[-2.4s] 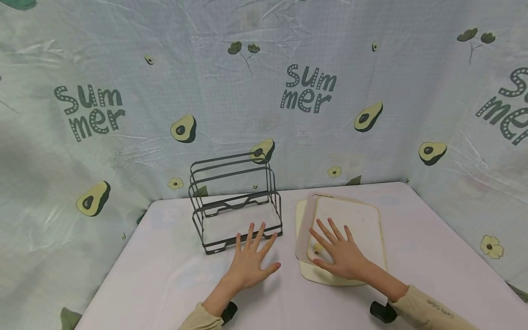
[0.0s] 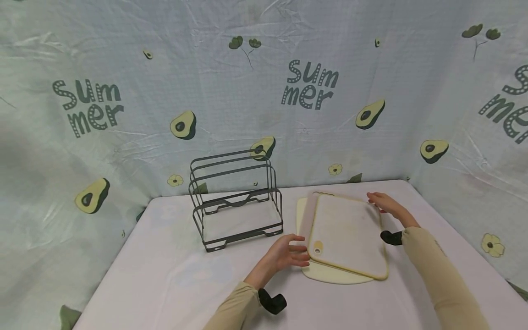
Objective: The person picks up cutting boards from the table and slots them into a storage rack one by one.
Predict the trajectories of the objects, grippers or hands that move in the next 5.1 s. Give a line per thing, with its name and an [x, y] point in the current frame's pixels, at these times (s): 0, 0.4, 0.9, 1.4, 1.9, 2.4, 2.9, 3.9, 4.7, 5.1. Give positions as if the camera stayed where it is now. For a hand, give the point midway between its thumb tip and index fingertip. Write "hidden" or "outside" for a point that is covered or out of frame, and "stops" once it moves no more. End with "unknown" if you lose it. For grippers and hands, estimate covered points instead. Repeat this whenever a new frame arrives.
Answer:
white cutting board with yellow rim: [347, 235] [347, 235] [344, 235] [344, 242] [345, 247] [337, 247] [331, 242] [323, 237] [291, 196] [271, 175]
left hand: [299, 239] [298, 241] [295, 243] [290, 243] [286, 242] [273, 238] [265, 233] [258, 226] [223, 193] [198, 175]
right hand: [364, 194] [368, 193] [373, 198] [376, 207] [380, 215] [375, 219] [371, 222] [368, 210] [344, 183] [329, 168]

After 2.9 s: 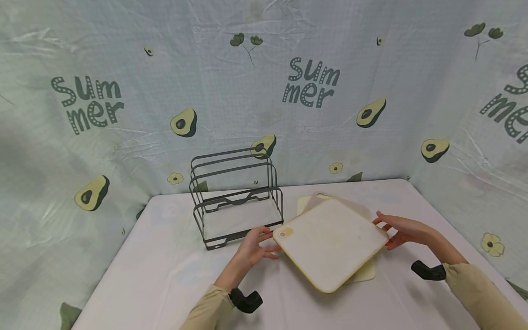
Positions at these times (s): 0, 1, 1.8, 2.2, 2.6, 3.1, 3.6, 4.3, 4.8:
white cutting board with yellow rim: [332, 241] [324, 236] [292, 194] [273, 174] [251, 148] [237, 125] [231, 110] [220, 121] [222, 128]
left hand: [266, 231] [258, 225] [224, 191] [199, 173] [175, 138] [161, 113] [154, 98] [148, 109] [153, 117]
right hand: [371, 221] [369, 209] [345, 182] [330, 167] [311, 149] [293, 126] [284, 115] [274, 123] [273, 128]

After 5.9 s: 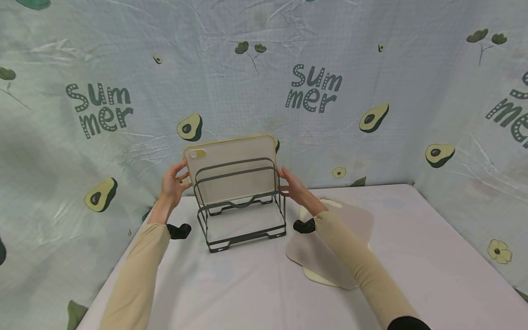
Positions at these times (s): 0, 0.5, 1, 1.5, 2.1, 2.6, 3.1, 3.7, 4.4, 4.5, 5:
left hand: [183, 159] [187, 170] [186, 172] [187, 176] [177, 184] [172, 198] [208, 218] [270, 242] [278, 255] stops
right hand: [275, 169] [274, 177] [275, 178] [276, 182] [290, 188] [311, 198] [337, 214] [367, 214] [377, 200] [377, 200] [369, 200]

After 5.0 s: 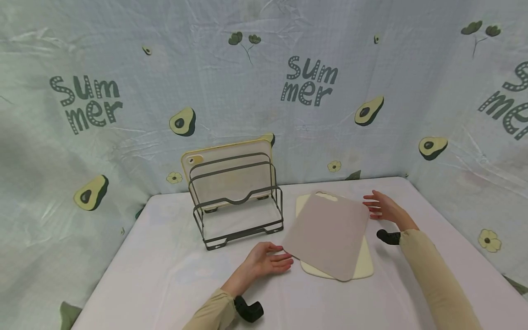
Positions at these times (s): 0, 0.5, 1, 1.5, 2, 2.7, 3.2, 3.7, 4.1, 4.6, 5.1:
pale pink cutting board: [327, 235] [329, 237] [330, 241] [331, 244] [332, 242] [335, 235] [333, 223] [324, 212] [313, 204] [294, 190] [277, 179]
left hand: [277, 249] [278, 248] [275, 249] [276, 250] [276, 246] [275, 235] [271, 226] [262, 216] [253, 213] [231, 204] [208, 189]
right hand: [364, 194] [369, 198] [372, 205] [372, 212] [374, 211] [383, 206] [383, 197] [377, 192] [369, 188] [351, 181] [335, 173]

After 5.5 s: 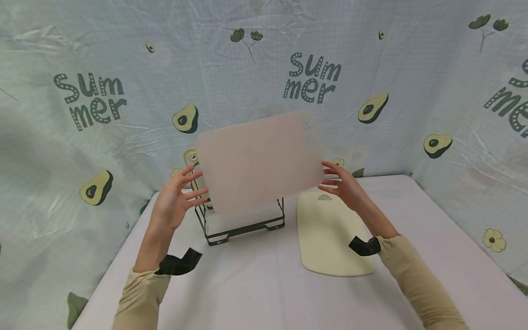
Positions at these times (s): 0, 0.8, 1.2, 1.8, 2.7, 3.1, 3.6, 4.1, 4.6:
pale pink cutting board: [262, 162] [238, 130] [229, 114] [222, 131] [228, 163] [230, 171] [235, 181] stops
left hand: [188, 169] [163, 134] [154, 117] [151, 134] [169, 166] [174, 175] [180, 186] stops
right hand: [322, 165] [303, 139] [293, 126] [284, 139] [282, 168] [282, 176] [283, 185] stops

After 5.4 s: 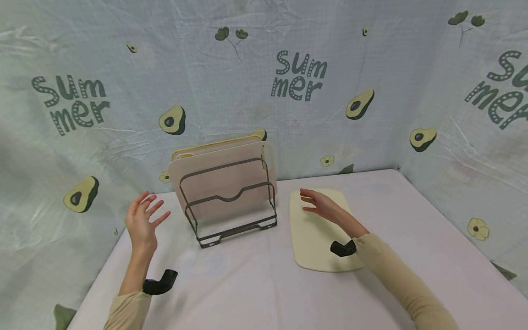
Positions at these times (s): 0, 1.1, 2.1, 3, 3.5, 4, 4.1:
cream cutting board: [325, 229] [325, 229] [325, 229] [325, 229] [327, 232] [320, 251] [319, 251]
left hand: [146, 195] [224, 230] [284, 259] [289, 261] [287, 262] [289, 258] [285, 260]
right hand: [300, 191] [343, 200] [347, 183] [335, 186] [341, 186] [334, 195] [332, 197]

